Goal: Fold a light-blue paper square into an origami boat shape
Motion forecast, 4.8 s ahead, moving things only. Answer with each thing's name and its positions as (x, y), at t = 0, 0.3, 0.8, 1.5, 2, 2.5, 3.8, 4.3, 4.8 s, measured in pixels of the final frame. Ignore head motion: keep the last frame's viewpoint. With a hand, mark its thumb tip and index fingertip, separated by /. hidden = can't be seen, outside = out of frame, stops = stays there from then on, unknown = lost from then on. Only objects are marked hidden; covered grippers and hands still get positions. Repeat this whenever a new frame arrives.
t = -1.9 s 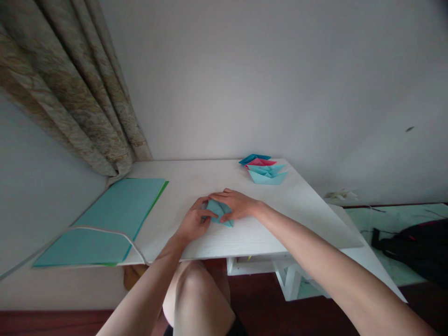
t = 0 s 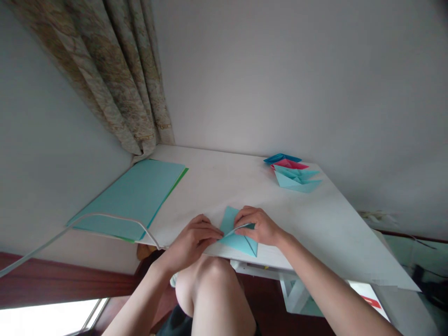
left hand: (218, 237)/(227, 237) (218, 230)/(218, 234) (215, 237)/(219, 234) (219, 236)/(220, 236) (218, 228)/(223, 228) (219, 242)/(219, 240) (223, 235)/(222, 236) stops
right hand: (234, 231)/(234, 233) (231, 228)/(233, 228) (230, 226)/(232, 225) (229, 225)/(232, 222) (229, 223)/(232, 221) (230, 228)/(233, 230) (228, 226)/(237, 226) stops

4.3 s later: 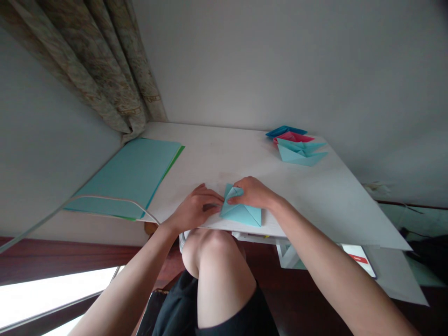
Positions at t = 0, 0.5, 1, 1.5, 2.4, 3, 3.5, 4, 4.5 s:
left hand: (221, 208)/(225, 209) (220, 207)/(225, 210) (221, 207)/(222, 209) (222, 210)/(222, 209) (221, 206)/(225, 208) (221, 201)/(227, 205) stops
right hand: (228, 201)/(236, 201) (228, 199)/(236, 199) (227, 199)/(233, 198) (227, 200)/(231, 198) (236, 200)/(236, 197) (230, 203)/(227, 203) stops

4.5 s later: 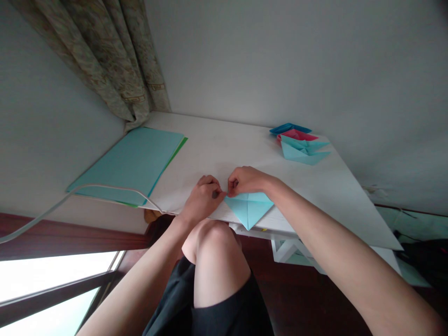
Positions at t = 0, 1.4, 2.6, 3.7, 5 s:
left hand: (223, 191)/(222, 197) (221, 192)/(224, 196) (224, 193)/(224, 196) (222, 188)/(224, 188) (222, 183)/(226, 182)
right hand: (231, 195)/(230, 194) (246, 190)/(247, 188) (239, 187)/(247, 191) (241, 186)/(246, 191) (241, 186)/(241, 187)

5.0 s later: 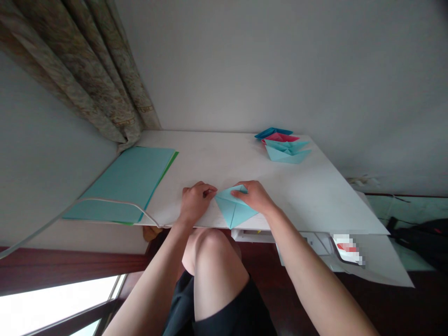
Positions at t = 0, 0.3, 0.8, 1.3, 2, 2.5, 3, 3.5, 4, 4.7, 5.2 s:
light-blue folded paper square: (235, 203) (235, 201) (229, 200) (228, 201) (227, 185) stops
left hand: (214, 191)/(217, 190) (224, 194)/(224, 194) (218, 195)/(217, 196) (220, 191)/(215, 197) (226, 198)/(231, 182) (229, 199)/(227, 175) (230, 198)/(223, 172) (231, 199)/(222, 171) (230, 198)/(221, 170) (232, 201)/(219, 168) (233, 202)/(221, 171)
right hand: (232, 192)/(232, 193) (234, 188)/(236, 192) (253, 206)/(249, 205) (248, 200)/(250, 204) (230, 198)/(237, 205) (232, 197)/(236, 202) stops

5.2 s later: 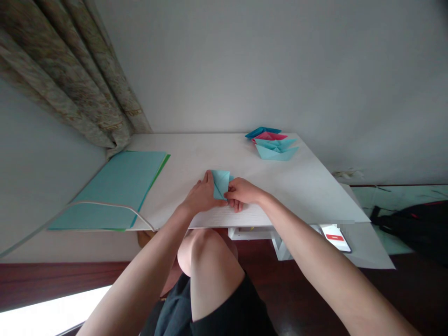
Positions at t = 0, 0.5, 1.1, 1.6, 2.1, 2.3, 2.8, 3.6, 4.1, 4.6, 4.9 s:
light-blue folded paper square: (220, 185) (220, 185) (218, 192) (226, 195) (226, 195) (226, 196) (227, 197) (234, 196) stops
left hand: (226, 202)/(213, 171) (228, 205)/(213, 172) (199, 184)/(201, 188) (211, 192)/(208, 198) (217, 186)/(219, 181) (217, 187)/(218, 181) (215, 186)/(220, 182) (221, 198)/(224, 194) (220, 200)/(224, 188) (214, 201)/(225, 184) (213, 201)/(224, 186)
right hand: (225, 198)/(226, 200) (225, 198)/(227, 199) (235, 189)/(236, 192) (229, 187)/(238, 190) (230, 184)/(235, 186) (231, 183)/(234, 185) (230, 182)/(232, 184) (238, 178)/(238, 174) (230, 191)/(225, 182) stops

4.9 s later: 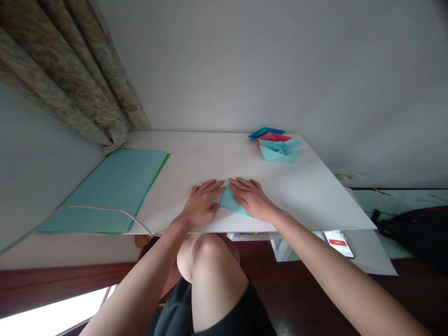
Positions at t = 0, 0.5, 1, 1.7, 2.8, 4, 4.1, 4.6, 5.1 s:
left hand: (215, 203)/(227, 188) (215, 205)/(229, 188) (216, 207)/(226, 184) (218, 206)/(227, 183) (217, 205)/(228, 184) (221, 194)/(230, 179) (223, 193)/(230, 180) unknown
right hand: (235, 196)/(226, 186) (237, 195)/(227, 185) (238, 195)/(227, 183) (239, 197)/(226, 188) (241, 198)/(226, 187) (240, 200)/(227, 187) (239, 199)/(227, 187) (240, 198)/(227, 189) (242, 202)/(230, 194)

